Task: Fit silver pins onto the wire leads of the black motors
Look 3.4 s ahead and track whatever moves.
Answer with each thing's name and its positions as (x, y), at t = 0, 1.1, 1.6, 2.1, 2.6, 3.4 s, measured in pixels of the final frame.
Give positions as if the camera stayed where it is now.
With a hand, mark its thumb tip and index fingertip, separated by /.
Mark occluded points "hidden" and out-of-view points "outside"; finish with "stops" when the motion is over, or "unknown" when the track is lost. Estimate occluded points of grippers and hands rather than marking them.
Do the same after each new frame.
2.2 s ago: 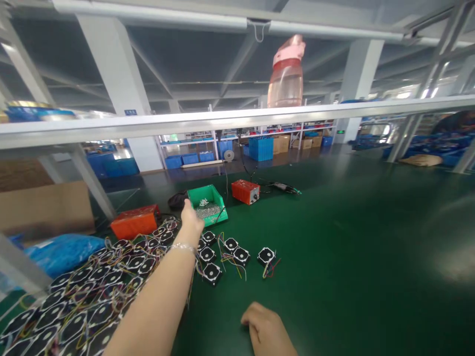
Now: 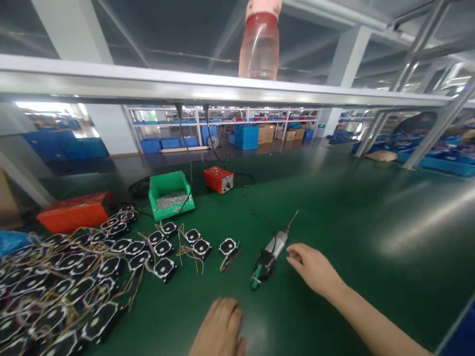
black and silver electric screwdriver: (272, 253) (264, 314) outside (242, 353) (284, 324) outside
right hand: (286, 259)/(283, 254) (286, 335)/(268, 299) outside/(260, 346) outside/(239, 324) outside/(291, 355) unknown

